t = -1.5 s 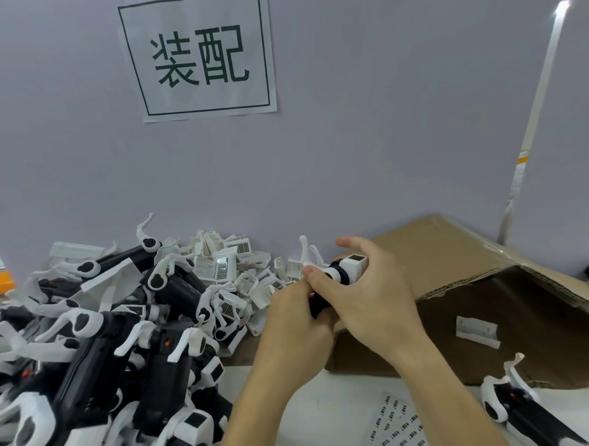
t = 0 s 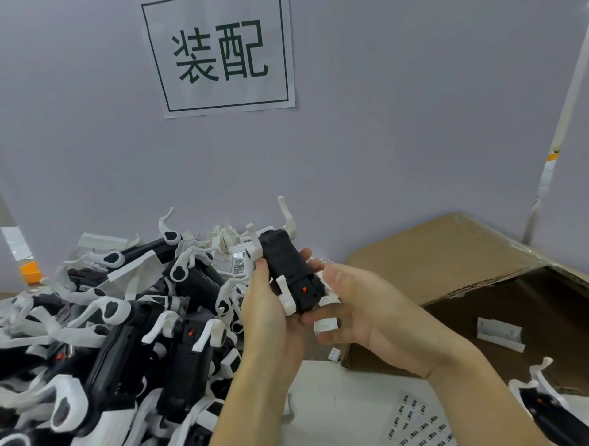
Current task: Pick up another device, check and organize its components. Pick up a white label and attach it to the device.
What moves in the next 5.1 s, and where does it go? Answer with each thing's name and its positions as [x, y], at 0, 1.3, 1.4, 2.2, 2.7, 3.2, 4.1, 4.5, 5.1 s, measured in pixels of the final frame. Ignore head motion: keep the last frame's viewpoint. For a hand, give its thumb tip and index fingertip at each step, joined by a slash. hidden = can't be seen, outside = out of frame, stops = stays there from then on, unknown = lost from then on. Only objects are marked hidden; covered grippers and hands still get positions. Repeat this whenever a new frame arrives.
black and white toy robot dog: [289, 269] [292, 266] [292, 266] [295, 266] [295, 266] [293, 266] [277, 278] [302, 273] [285, 280]
left hand: [268, 253]/[310, 254] [296, 253]/[307, 251] [300, 254]/[308, 249] [302, 255]/[310, 248] [303, 256]/[308, 245] [299, 254]/[305, 245] [305, 262]/[305, 272] [304, 267]/[314, 265] [284, 267]/[288, 257]
right hand: [316, 273]/[293, 267] [308, 299]/[291, 270] [307, 295]/[289, 272] [313, 300]/[289, 274] [309, 293]/[290, 273] [310, 297]/[289, 274] [324, 273]/[312, 260] [318, 284]/[307, 283] [333, 303]/[315, 303]

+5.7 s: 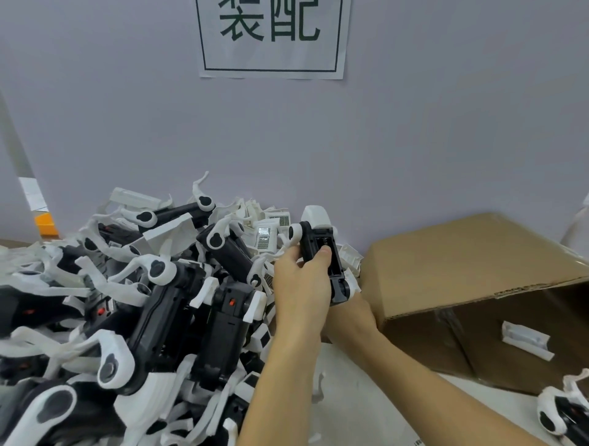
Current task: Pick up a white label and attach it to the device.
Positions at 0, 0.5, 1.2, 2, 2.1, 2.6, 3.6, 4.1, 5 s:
black and white toy robot dog: [324, 257] [328, 252] [364, 259] [369, 258] [368, 257] [366, 258] [378, 257] stops
white cover with barcode-like label: hidden [379, 274] [399, 251] [378, 256] [376, 256] [368, 257] [379, 261] [379, 263] [381, 258]
left hand: [326, 248]/[332, 236] [326, 244]/[332, 231] [352, 245]/[372, 235] [361, 233]/[375, 223] [366, 236]/[375, 224] [362, 238]/[372, 231] [371, 237]/[389, 232] [369, 235]/[386, 239] [379, 249]/[384, 236]
right hand: [319, 306]/[317, 300] [386, 266]/[380, 247] [390, 237]/[372, 252] [366, 240]/[365, 272] [366, 244]/[365, 271] [374, 256]/[359, 249] [397, 238]/[366, 240] [393, 230]/[357, 256] [398, 226]/[364, 244]

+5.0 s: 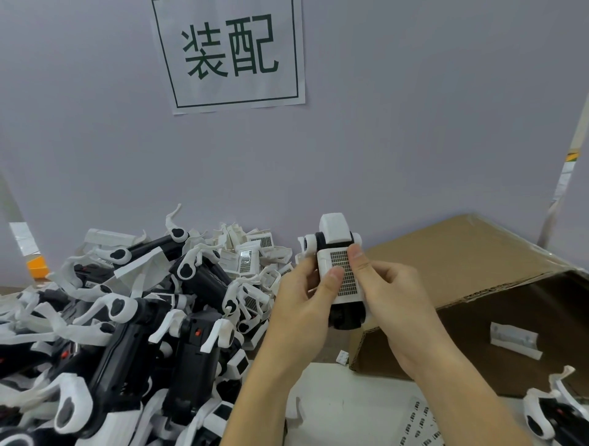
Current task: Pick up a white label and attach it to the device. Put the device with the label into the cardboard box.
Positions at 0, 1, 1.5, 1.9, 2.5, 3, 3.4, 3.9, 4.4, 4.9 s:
black and white toy robot dog: [340, 273] [331, 275] [323, 273] [303, 275] [339, 265] [358, 269] [348, 253] [365, 285] [349, 258] [323, 268]
white cover with barcode-like label: [341, 274] [331, 277] [322, 275] [295, 270] [342, 267] [368, 266] [354, 244] [362, 272] [347, 245] [316, 248]
left hand: [338, 266]/[346, 252] [320, 251]/[344, 257] [300, 250]/[324, 254] [282, 250]/[325, 265] [325, 233]/[347, 263] [354, 259]/[361, 239] [323, 253]/[323, 254] [319, 248]/[339, 252] [295, 237]/[318, 238] [306, 239]/[341, 264]
right hand: [351, 242]/[323, 262] [337, 250]/[317, 264] [333, 252]/[317, 262] [337, 267]/[323, 256] [348, 255]/[322, 266] [370, 256]/[340, 261] [346, 255]/[353, 241] [371, 284]/[350, 280] [370, 285]/[360, 235] [320, 303]/[304, 263]

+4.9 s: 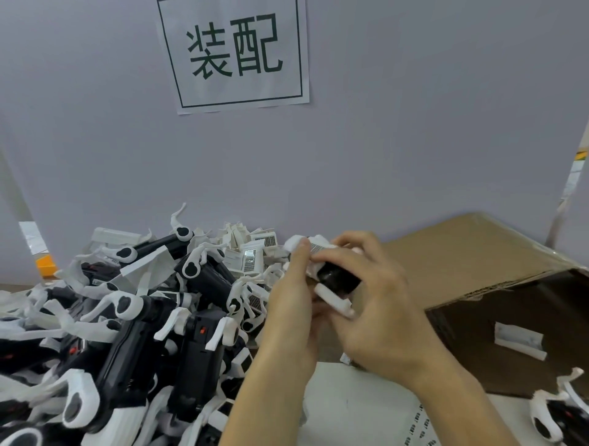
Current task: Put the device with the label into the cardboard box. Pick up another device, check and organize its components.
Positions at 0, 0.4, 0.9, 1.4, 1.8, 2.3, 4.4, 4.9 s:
black and white toy robot dog: [327, 267] [321, 276] [350, 274] [322, 265] [349, 250] [460, 224] hidden hidden
white cover with barcode-like label: [320, 246] [320, 277] [350, 274] [328, 264] [360, 253] hidden hidden hidden
black and white toy robot dog: hidden hidden hidden hidden hidden hidden [262, 335] [344, 324]
left hand: [310, 238]/[345, 263] [321, 248]/[337, 257] [338, 246]/[368, 261] [325, 246]/[339, 250] [345, 252]/[357, 237] [348, 342]/[358, 345] [265, 302]/[295, 293] [347, 372]/[361, 331]
right hand: [324, 302]/[308, 261] [335, 251]/[312, 270] [365, 245]/[348, 236] [333, 257]/[331, 278] [339, 272]/[342, 286] [466, 225]/[454, 229] [353, 395]/[334, 392] [368, 361]/[341, 369]

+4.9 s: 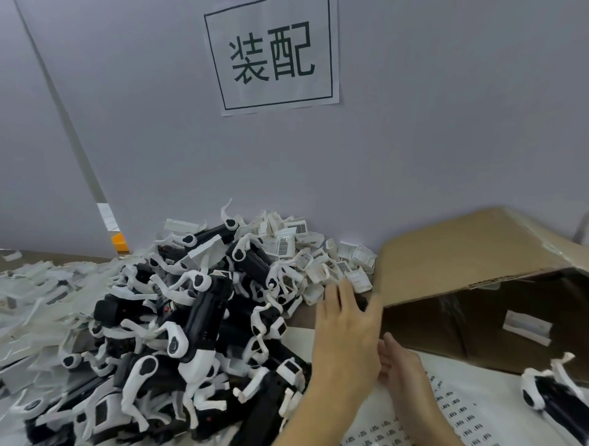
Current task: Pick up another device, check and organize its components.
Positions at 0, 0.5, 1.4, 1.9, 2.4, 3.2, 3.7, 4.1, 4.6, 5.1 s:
black and white toy robot dog: [361, 303] [365, 331] [362, 322] [335, 306] [356, 307] [376, 321] [361, 309] [325, 309] [346, 313] [353, 318]
left hand: [361, 340]/[374, 310] [354, 323]/[347, 313] [357, 309]/[358, 309] [335, 300]/[332, 298] [358, 303]/[359, 296] [374, 334]/[387, 326] [364, 313]/[367, 300] [317, 289]/[329, 293] [327, 299]/[340, 294] [348, 310]/[352, 299]
right hand: [381, 334]/[357, 338] [368, 334]/[351, 324] [373, 332]/[362, 321] [364, 312]/[354, 308] [340, 339]/[347, 311] [361, 312]/[383, 285] [355, 316]/[387, 270] [390, 319]/[361, 317] [354, 335]/[348, 325] [357, 342]/[351, 325]

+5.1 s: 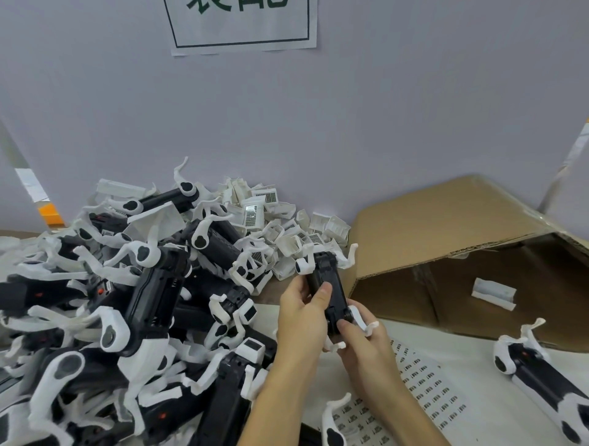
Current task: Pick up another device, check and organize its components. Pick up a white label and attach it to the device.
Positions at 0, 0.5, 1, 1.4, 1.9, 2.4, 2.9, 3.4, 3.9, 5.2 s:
black and white toy robot dog: [329, 292] [330, 292] [329, 293] [330, 292] [328, 293] [331, 289] [325, 272] [311, 284] [310, 286] [310, 288]
left hand: [324, 285]/[328, 272] [324, 286]/[331, 276] [324, 286]/[331, 277] [326, 287]/[332, 276] [325, 288]/[331, 278] [329, 281]/[331, 273] [326, 268]/[337, 275] [306, 270]/[311, 275] [300, 283]/[317, 281] [307, 279]/[316, 278]
right hand: [333, 318]/[326, 300] [336, 327]/[324, 305] [334, 327]/[325, 305] [335, 328]/[325, 304] [333, 327]/[325, 305] [339, 321]/[333, 301] [339, 306]/[345, 271] [327, 242]/[313, 233] [292, 245]/[296, 247] [357, 281]/[357, 251]

